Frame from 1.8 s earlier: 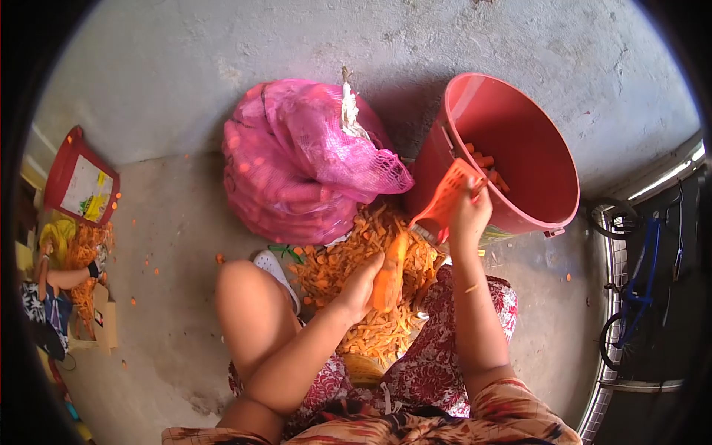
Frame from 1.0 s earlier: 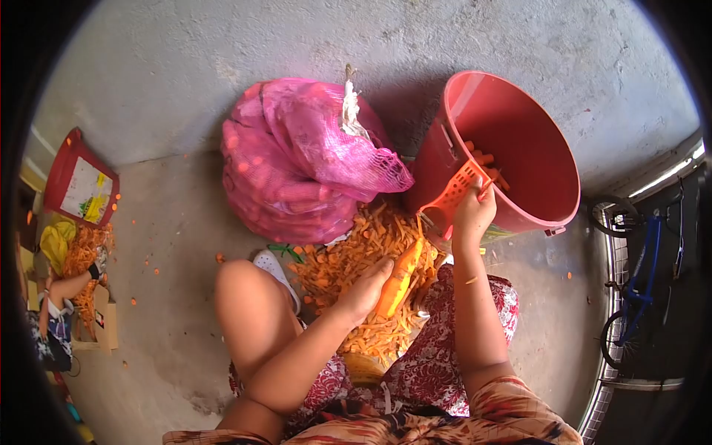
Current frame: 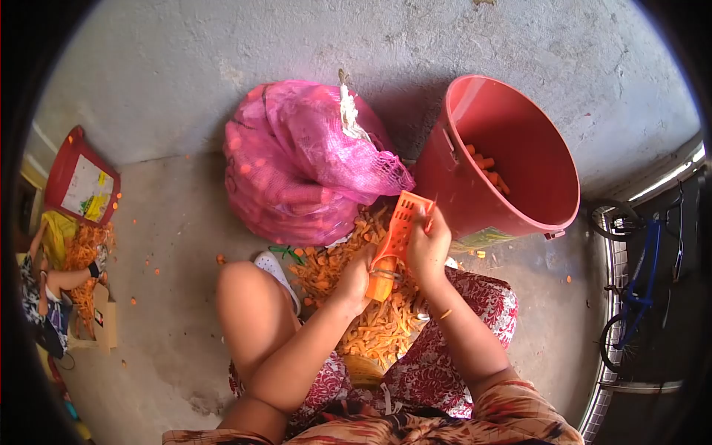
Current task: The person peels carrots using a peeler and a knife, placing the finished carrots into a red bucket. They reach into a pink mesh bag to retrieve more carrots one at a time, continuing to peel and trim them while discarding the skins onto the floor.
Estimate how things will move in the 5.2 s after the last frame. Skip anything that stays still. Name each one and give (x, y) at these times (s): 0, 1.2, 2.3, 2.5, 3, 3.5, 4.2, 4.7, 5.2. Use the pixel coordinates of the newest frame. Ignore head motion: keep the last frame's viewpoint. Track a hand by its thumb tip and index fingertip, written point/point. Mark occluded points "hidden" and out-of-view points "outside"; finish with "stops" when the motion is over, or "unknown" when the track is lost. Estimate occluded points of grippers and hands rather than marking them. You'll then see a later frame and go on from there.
long tapered carrot: (385, 271) (383, 265) (378, 259) (366, 254) (374, 256) (390, 275) (377, 271) (369, 260) (379, 244)
orange plastic peeler: (400, 231) (421, 221) (439, 211) (441, 216) (421, 227) (439, 204) (440, 221) (438, 241) (425, 248)
small red-handled knife: (431, 216) (454, 207) (474, 198) (474, 202) (455, 209) (469, 197) (471, 207) (465, 224) (451, 228)
left hand: (372, 245)/(388, 253) (371, 251)/(393, 255) (385, 251)/(391, 250) (374, 242)/(373, 244) (363, 235)/(385, 241) (379, 249)/(402, 266) (393, 276)/(390, 262) (366, 241)/(375, 244) (376, 240)/(379, 231)
right hand: (420, 208)/(415, 215) (440, 197)/(431, 201) (461, 185)/(451, 200) (464, 189)/(454, 200) (442, 200)/(432, 206) (462, 186)/(460, 204) (459, 198)/(450, 202) (453, 220)/(450, 232) (439, 225)/(430, 230)

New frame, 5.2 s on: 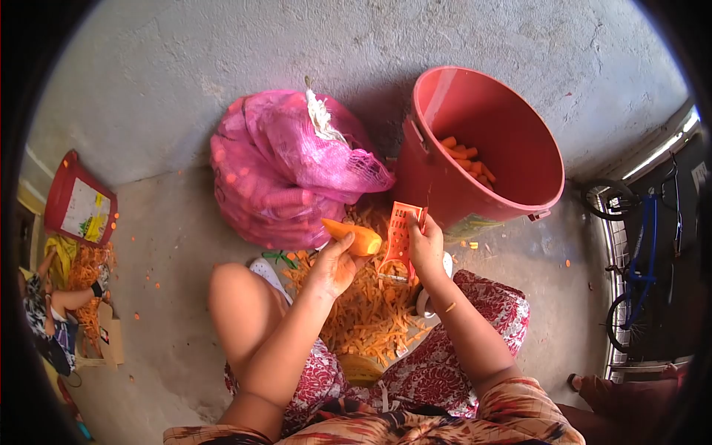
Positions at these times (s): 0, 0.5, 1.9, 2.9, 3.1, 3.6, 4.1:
long tapered carrot: (354, 237) (351, 247) (324, 229) (330, 226) stops
orange plastic peeler: (399, 238) (409, 224) (350, 256) (359, 264) stops
small red-handled knife: (424, 216) (439, 206) (356, 228) (364, 231) stops
left hand: (349, 233)/(354, 226) (344, 231)/(353, 233) (319, 227)/(326, 222) (333, 233)/(321, 220) (326, 230)/(320, 221) (331, 228)/(322, 219) (338, 229)/(323, 219)
right hand: (411, 214)/(403, 220) (426, 198)/(417, 199) (359, 238)/(367, 234) (356, 243)/(355, 242) stops

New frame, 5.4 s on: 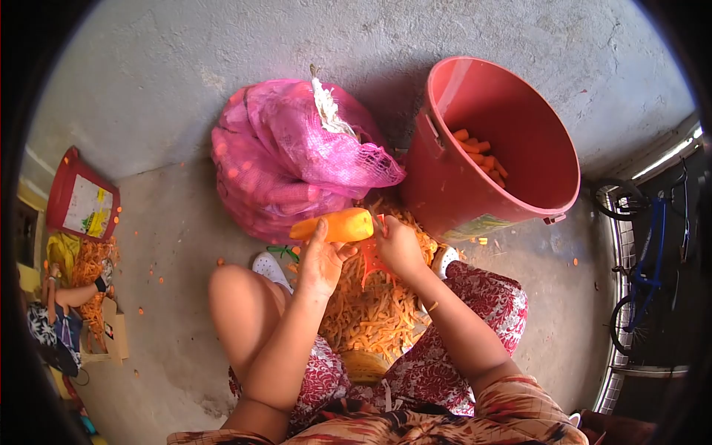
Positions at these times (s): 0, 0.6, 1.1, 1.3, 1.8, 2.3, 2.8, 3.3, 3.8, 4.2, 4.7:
long tapered carrot: (334, 227) (338, 227) (343, 227) (344, 229) (345, 229) (344, 223) (333, 243) (339, 259) (342, 247) (342, 246) (341, 257)
orange plastic peeler: (373, 256) (372, 259) (373, 259) (378, 257) (376, 265) (376, 261) (379, 246) (384, 302) (372, 283) (369, 282) (371, 289)
small red-handled knife: (379, 226) (373, 237) (382, 235) (381, 238) (381, 236) (382, 235) (390, 216) (374, 279) (374, 258) (372, 258) (374, 266)
left hand: (320, 221)/(333, 214) (328, 216)/(340, 218) (343, 225)/(343, 214) (340, 224)/(344, 216) (354, 234)/(350, 219) (331, 227)/(335, 211) (306, 219)/(314, 226) (309, 232)/(315, 244) (311, 225)/(317, 235) (312, 224)/(317, 236) (304, 224)/(310, 240)
right hand: (377, 232)/(385, 232) (375, 244)/(384, 234) (377, 241)/(385, 234) (378, 242)/(390, 231) (374, 245)/(386, 237) (376, 237)/(377, 241) (382, 223)/(387, 225) (380, 291)/(385, 292) (376, 266)/(382, 261) (374, 266)/(382, 260) (370, 263)/(372, 265)

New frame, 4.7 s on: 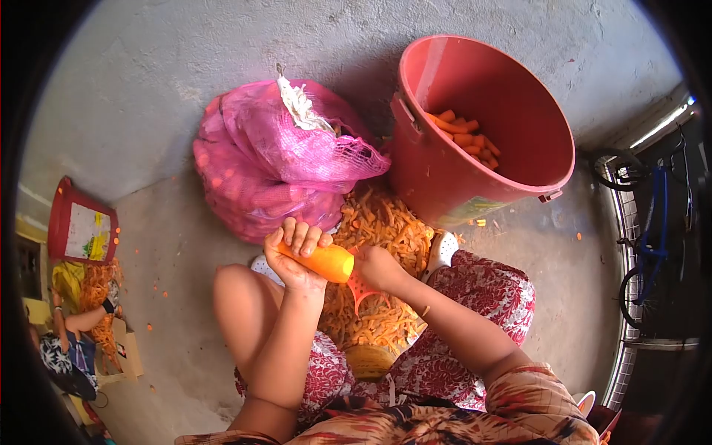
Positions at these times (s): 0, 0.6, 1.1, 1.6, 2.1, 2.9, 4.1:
long tapered carrot: (318, 258) (333, 261) (486, 184) hidden hidden hidden hidden
orange plastic peeler: (360, 286) (384, 295) (379, 306) (399, 317) (383, 308) hidden (386, 326)
small red-handled knife: (361, 262) (366, 270) (357, 289) (356, 296) (348, 284) hidden (429, 296)
left hand: (277, 229)/(286, 244) (341, 233)/(340, 247) (522, 177)/(501, 160) (360, 150)/(354, 142) (371, 160)/(367, 155) (365, 144)/(366, 139) (341, 309)/(374, 310)
right hand: (356, 259)/(360, 261) (378, 280)/(383, 277) (366, 296)/(371, 289) (377, 299)/(378, 295) (364, 289)/(365, 285) (367, 286)/(366, 283) (404, 294)/(395, 293)

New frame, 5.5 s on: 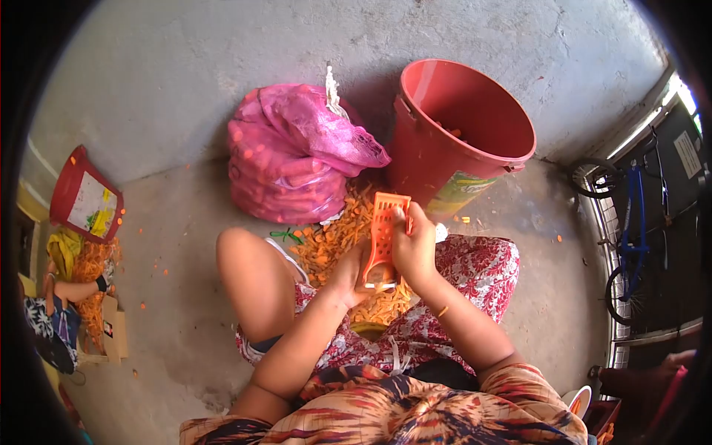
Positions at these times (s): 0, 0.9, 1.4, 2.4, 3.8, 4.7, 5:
orange plastic peeler: (383, 239) (425, 189) (382, 244) (400, 216) (379, 249) (389, 241) (439, 183)
small red-handled knife: (408, 219) (450, 181) (406, 224) (429, 194) (403, 227) (417, 217) (464, 175)
thick brownish carrot: (373, 268) (384, 283) (376, 277) (377, 278) (378, 281) (380, 273) (395, 292)
left hand: (367, 234)/(392, 240) (371, 248)/(399, 261) (365, 238)/(389, 235) (370, 239)/(397, 256) (363, 235)/(388, 239) (370, 234)/(393, 236) (388, 253)/(414, 272)
right hand: (396, 210)/(399, 216) (441, 172)/(440, 182) (391, 216)/(393, 224) (414, 191)/(414, 200) (388, 220)/(391, 228) (400, 212)/(394, 215) (453, 168)/(448, 178)

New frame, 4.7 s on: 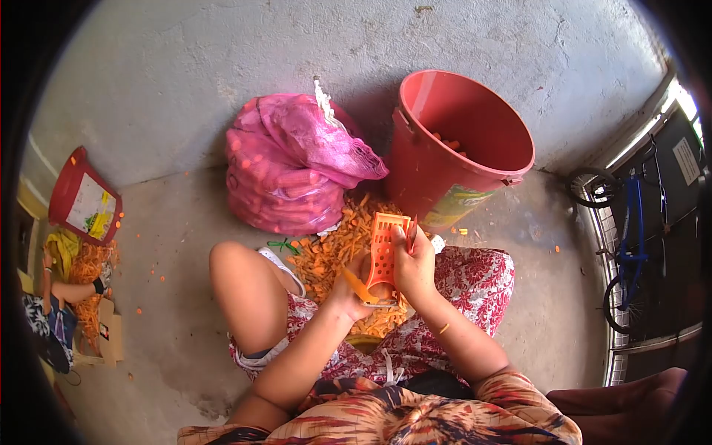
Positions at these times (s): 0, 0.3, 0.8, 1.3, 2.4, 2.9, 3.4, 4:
orange plastic peeler: (384, 257) (435, 199) (382, 252) (413, 225) (426, 210) (413, 232) (438, 204) (415, 216)
small red-handled knife: (412, 234) (461, 190) (412, 225) (450, 204) (455, 194) (450, 215) (465, 196) (440, 208)
thick brownish carrot: (375, 288) (389, 308) (376, 284) (379, 282) (377, 288) (376, 289) (383, 295) (380, 294)
left hand: (365, 249)/(388, 252) (382, 269)/(408, 288) (361, 248)/(387, 248) (365, 256)/(388, 260) (359, 262)/(384, 268) (360, 259)/(388, 264) (368, 266)/(395, 274) (368, 263)/(397, 276)
right hand: (395, 229)/(389, 231) (450, 183)/(444, 193) (394, 221)/(389, 225) (430, 201)/(421, 205) (441, 188)/(433, 201) (431, 208)/(423, 214) (454, 187)/(443, 195) (432, 200)/(431, 208)

